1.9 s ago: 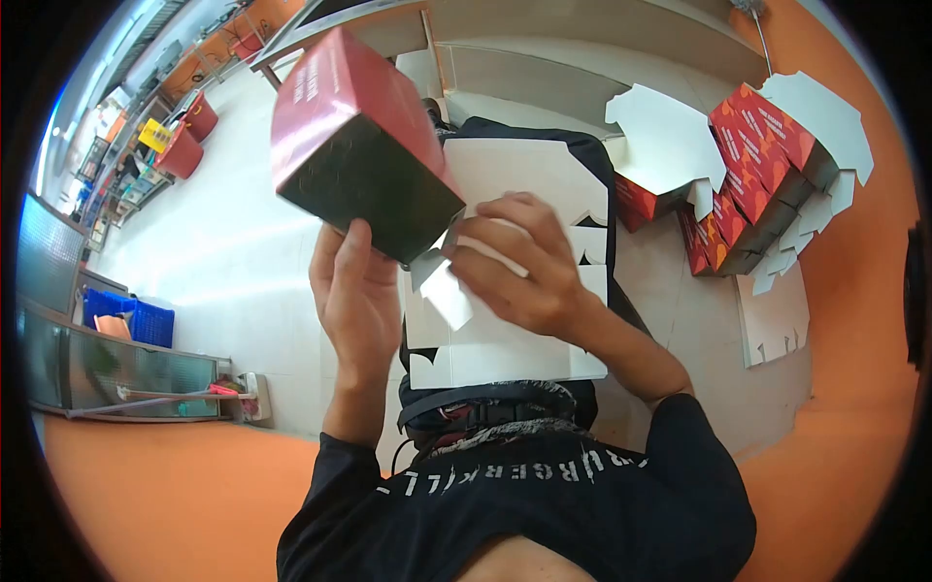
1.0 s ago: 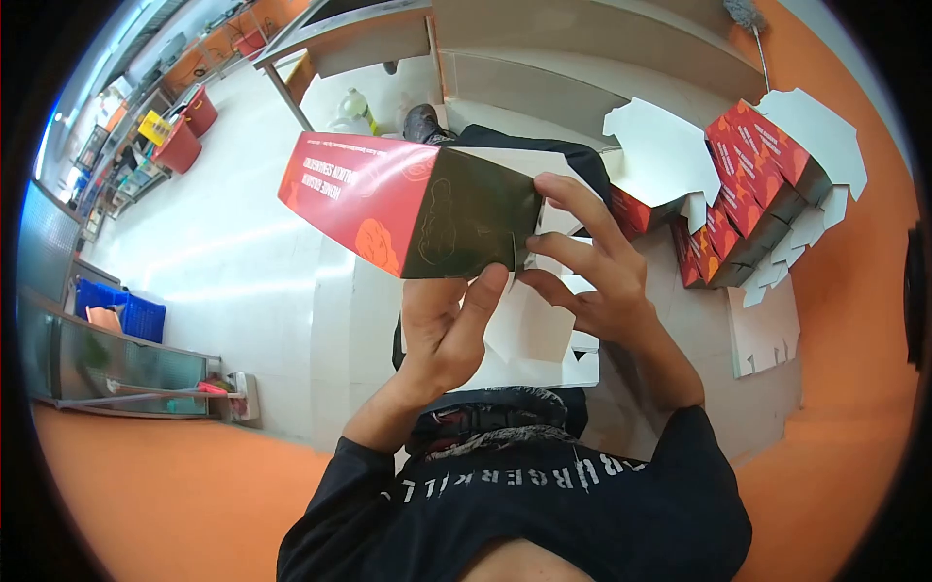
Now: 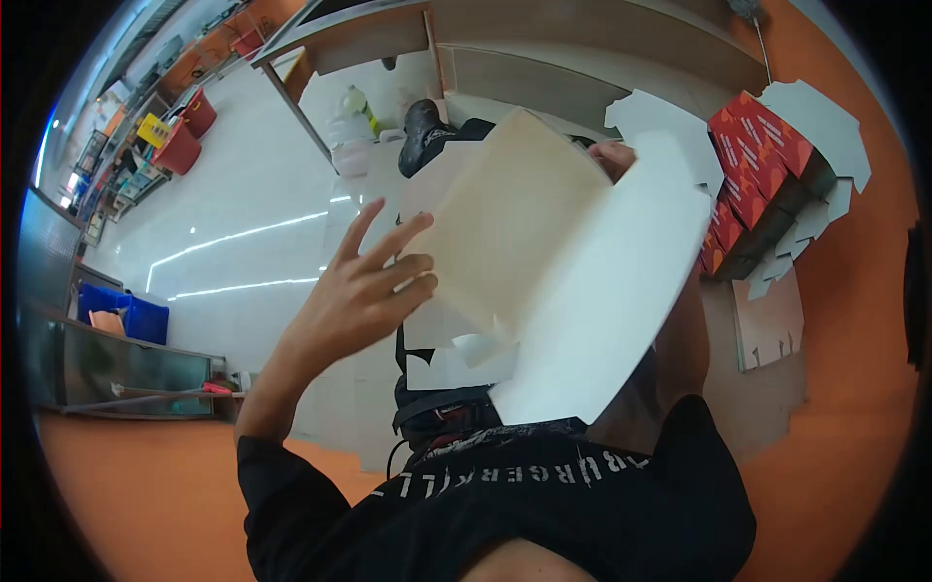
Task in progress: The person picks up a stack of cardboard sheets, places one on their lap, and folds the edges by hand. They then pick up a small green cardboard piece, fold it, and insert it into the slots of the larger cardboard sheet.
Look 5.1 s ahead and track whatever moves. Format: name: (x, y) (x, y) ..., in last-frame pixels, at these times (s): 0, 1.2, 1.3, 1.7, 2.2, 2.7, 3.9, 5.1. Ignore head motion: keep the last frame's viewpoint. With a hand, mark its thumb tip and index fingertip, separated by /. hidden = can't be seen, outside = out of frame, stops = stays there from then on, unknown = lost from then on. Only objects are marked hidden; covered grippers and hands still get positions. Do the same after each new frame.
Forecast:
red and green cardboard box: (532, 240) (422, 247) (443, 233) (513, 146) (634, 152) stops
red and green cardboard box: (444, 327) (444, 327) (444, 327) (444, 327) (444, 327) (444, 327) (503, 266) (510, 261)
left hand: (418, 294)/(423, 283) (437, 285)/(432, 269) (448, 285)/(442, 268) (364, 241)/(345, 206) (402, 277)/(396, 260) (404, 300)/(384, 273) (409, 316)/(398, 301) (427, 292)/(417, 278)
right hand: (613, 154)/(598, 149) (494, 295)/(486, 256) (476, 335)/(479, 243) (556, 225)/(604, 163) (636, 182)/(664, 184) (635, 212)/(647, 209) (591, 304)/(605, 295) (661, 281)/(644, 264)

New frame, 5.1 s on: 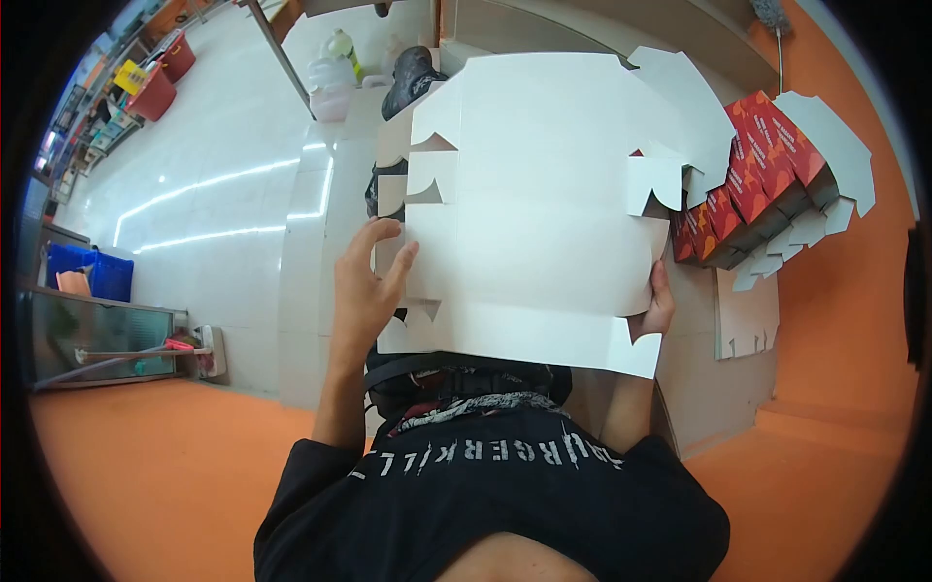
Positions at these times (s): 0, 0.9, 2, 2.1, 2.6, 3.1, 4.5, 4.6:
red and green cardboard box: (527, 218) (491, 224) (463, 143) (459, 132) (338, 226) (432, 213) (458, 215) (427, 183)
left hand: (410, 246)/(399, 229) (446, 270)/(454, 251) (472, 184)/(466, 159) (469, 176)/(462, 154) (522, 226)/(526, 168) (445, 294)/(452, 281) (460, 231)/(481, 205) (417, 161)/(429, 132)
right hand: (659, 260)/(642, 239) (536, 261)/(542, 248) (541, 250)/(543, 229) (542, 240)/(545, 216) (547, 198)/(554, 169) (583, 129)/(585, 119) (519, 197)/(523, 163) (532, 178)/(551, 132)

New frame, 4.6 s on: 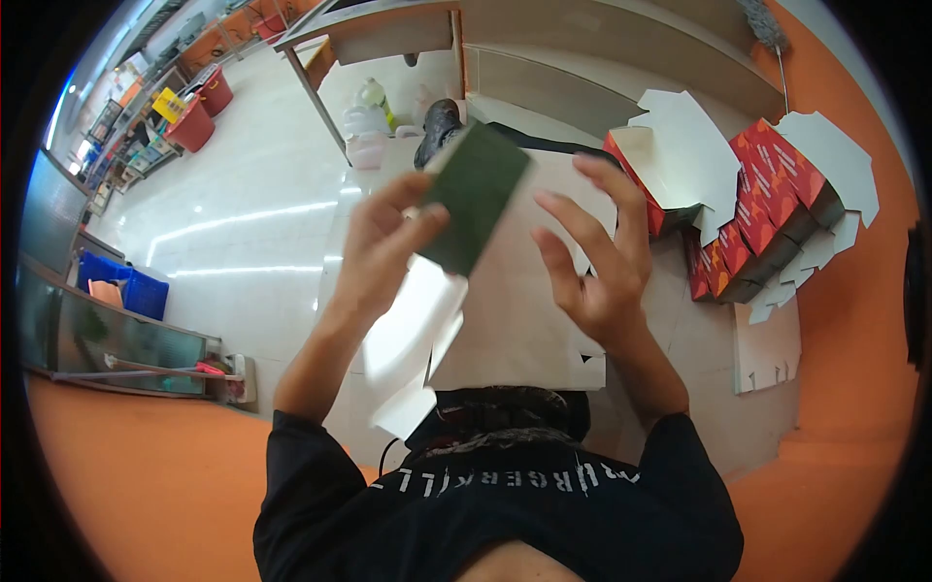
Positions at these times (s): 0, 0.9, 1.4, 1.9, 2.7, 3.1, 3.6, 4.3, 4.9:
red and green cardboard box: (444, 240) (468, 207) (497, 192) (463, 212) (567, 162) (689, 139) (675, 158) stops
red and green cardboard box: (513, 284) (513, 284) (513, 284) (513, 284) (513, 284) (513, 284) (513, 284) (496, 272) (500, 272)
left hand: (442, 217)/(452, 192) (512, 263)/(517, 218) (413, 239)/(419, 223) (441, 233)/(458, 195) (475, 222)/(470, 145) (408, 272)/(397, 257) (414, 284)/(406, 267) (420, 293)/(405, 273) (463, 311)/(443, 292)
right hand: (536, 230)/(546, 192) (520, 243)/(540, 190) (610, 147)/(598, 143) (488, 243)/(512, 193) (569, 240)/(626, 155) (687, 192)/(727, 167) (670, 204)/(712, 174) (605, 305)/(616, 290) (561, 325)/(569, 300)

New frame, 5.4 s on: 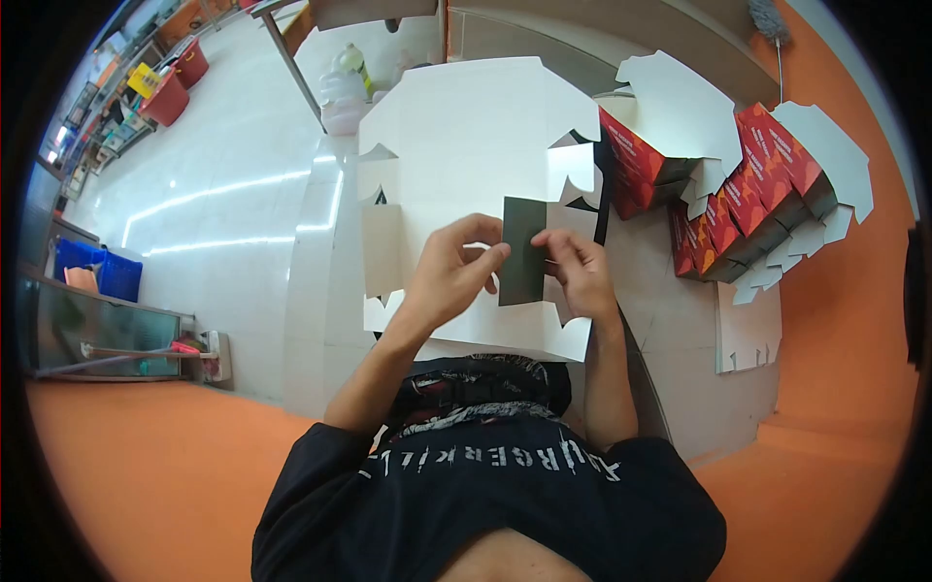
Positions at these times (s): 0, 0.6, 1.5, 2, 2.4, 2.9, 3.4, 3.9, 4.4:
red and green cardboard box: (478, 211) (422, 159) (497, 216) (509, 191) (476, 181) (432, 120) (494, 147) (475, 139) (500, 139)
left hand: (506, 248)/(507, 235) (459, 194)/(453, 163) (468, 310)/(483, 299) (472, 234)/(468, 221) (469, 239)/(470, 223) (399, 133)/(381, 135) (489, 173)/(469, 129) (428, 131)/(462, 106) (471, 176)/(492, 147)
right hand: (549, 238)/(532, 236) (547, 253)/(542, 234) (588, 148)/(595, 140) (569, 235)/(593, 210) (540, 237)/(540, 199) (494, 264)/(542, 196) (479, 256)/(531, 171) (520, 244)/(521, 168) (540, 197)/(568, 120)

